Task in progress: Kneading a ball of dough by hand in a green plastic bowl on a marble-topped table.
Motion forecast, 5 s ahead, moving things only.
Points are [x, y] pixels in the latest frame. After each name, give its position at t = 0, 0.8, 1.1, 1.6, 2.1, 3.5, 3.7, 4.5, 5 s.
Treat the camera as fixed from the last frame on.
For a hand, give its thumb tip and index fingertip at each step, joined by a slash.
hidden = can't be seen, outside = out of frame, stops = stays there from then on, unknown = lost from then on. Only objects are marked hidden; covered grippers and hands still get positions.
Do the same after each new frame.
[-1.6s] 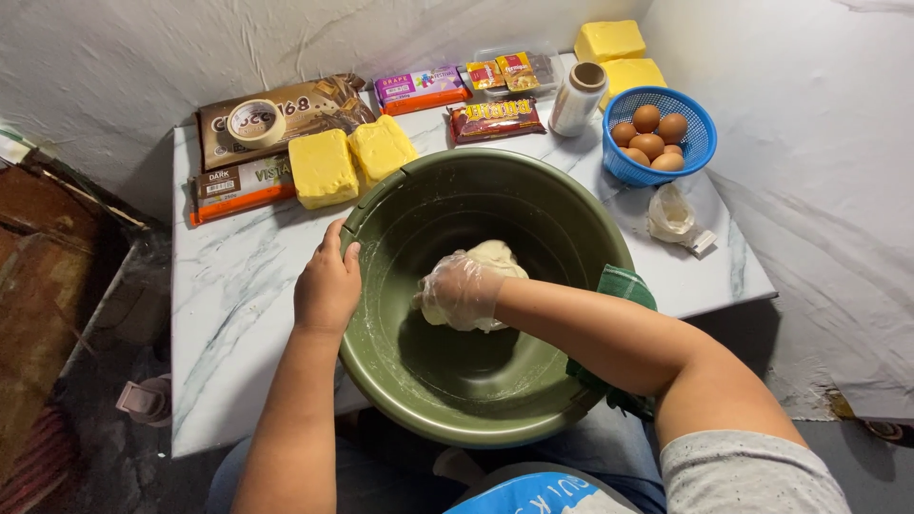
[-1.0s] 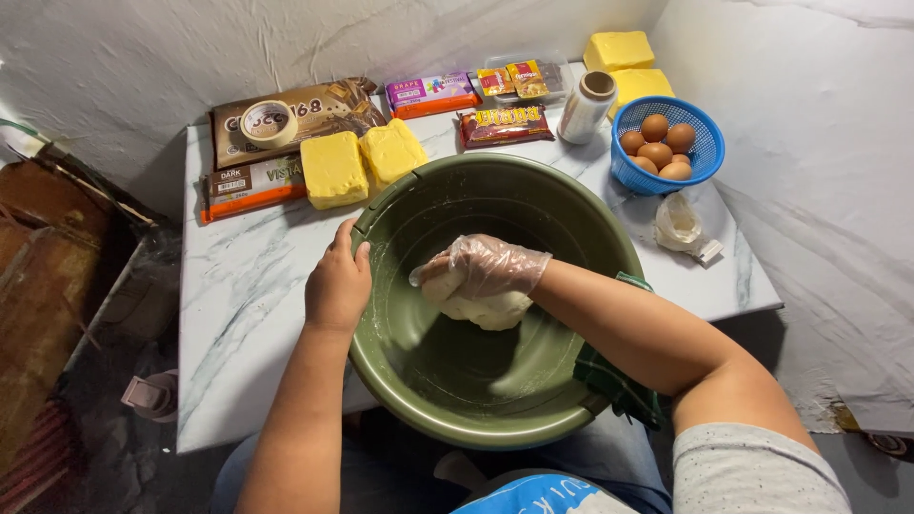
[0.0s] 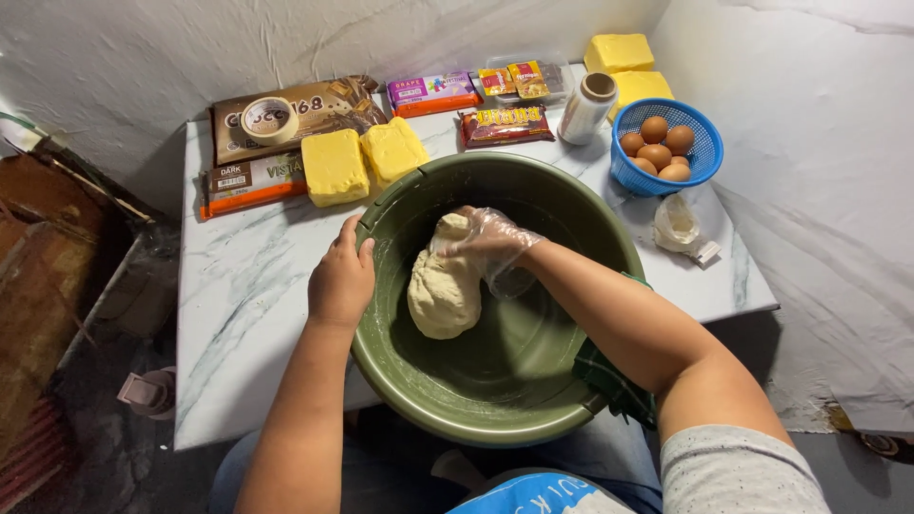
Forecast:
ball of pale dough: [444, 286] [444, 311] [450, 319] [457, 340] [446, 317] [464, 340] [461, 343] [455, 311] [461, 306]
right hand: [436, 254]/[446, 230] [419, 284]/[397, 246] [422, 302]/[405, 222] [462, 349]/[419, 305] [429, 298]/[414, 283] [449, 325]/[402, 296] [464, 353]/[417, 314] [442, 306]/[417, 284] [444, 287]/[406, 254]

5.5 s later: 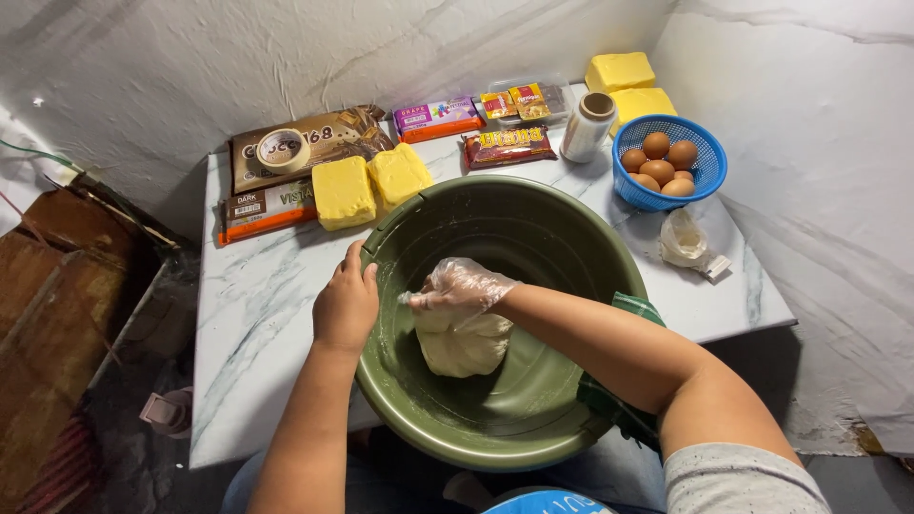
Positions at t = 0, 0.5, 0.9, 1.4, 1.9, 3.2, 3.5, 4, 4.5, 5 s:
ball of pale dough: [463, 336] [482, 358] [488, 352] [475, 336] [475, 326] [491, 340] [487, 352] [474, 343] [478, 336] [486, 320]
right hand: [408, 304]/[421, 310] [476, 378]/[445, 331] [499, 349]/[453, 324] [445, 315]/[458, 316] [448, 305]/[439, 301] [501, 322]/[453, 308] [506, 344]/[466, 326] [456, 311]/[460, 314] [451, 306]/[420, 299] [450, 399]/[423, 381]

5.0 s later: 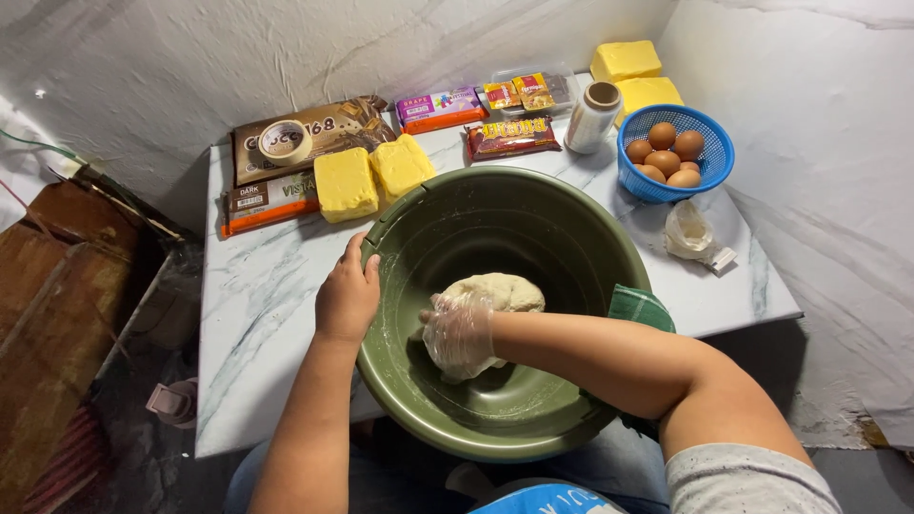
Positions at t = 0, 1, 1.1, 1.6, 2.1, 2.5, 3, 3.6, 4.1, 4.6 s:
ball of pale dough: [488, 311] [504, 296] [503, 290] [500, 300] [511, 307] [502, 315] [507, 306] [507, 313] [500, 321] [493, 329]
right hand: [453, 390]/[425, 372] [480, 266]/[474, 258] [478, 262]/[473, 254] [444, 276]/[438, 261] [522, 285]/[498, 282] [474, 287]/[467, 259] [459, 270]/[460, 254] [505, 320]/[469, 277] [497, 308]/[470, 289] [478, 304]/[478, 305]

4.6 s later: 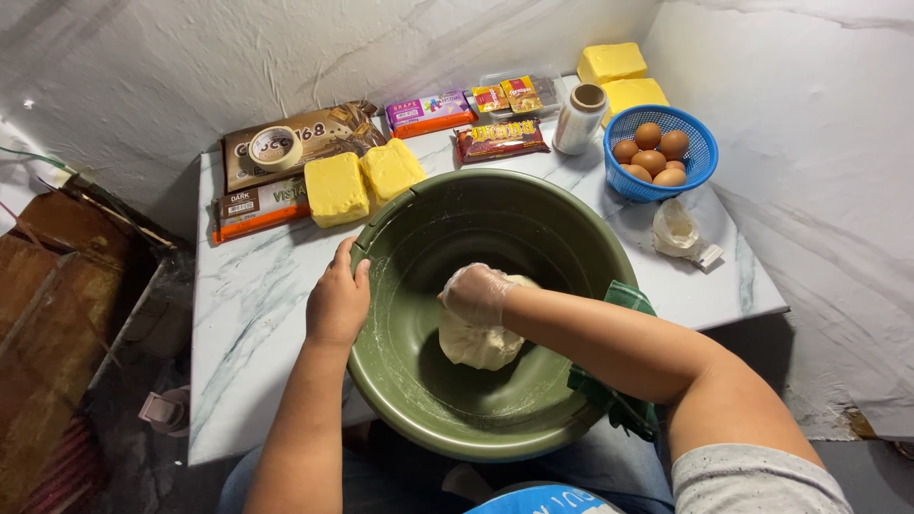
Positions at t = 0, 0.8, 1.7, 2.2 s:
ball of pale dough: [484, 328] [481, 325] [505, 320] [505, 320]
left hand: [364, 263]/[353, 241] [363, 263]/[353, 240] [519, 281]/[501, 245] [515, 225]/[498, 200]
right hand: [469, 305]/[470, 305] [430, 300]/[425, 272] [455, 165]/[505, 90] [484, 139]/[538, 85]

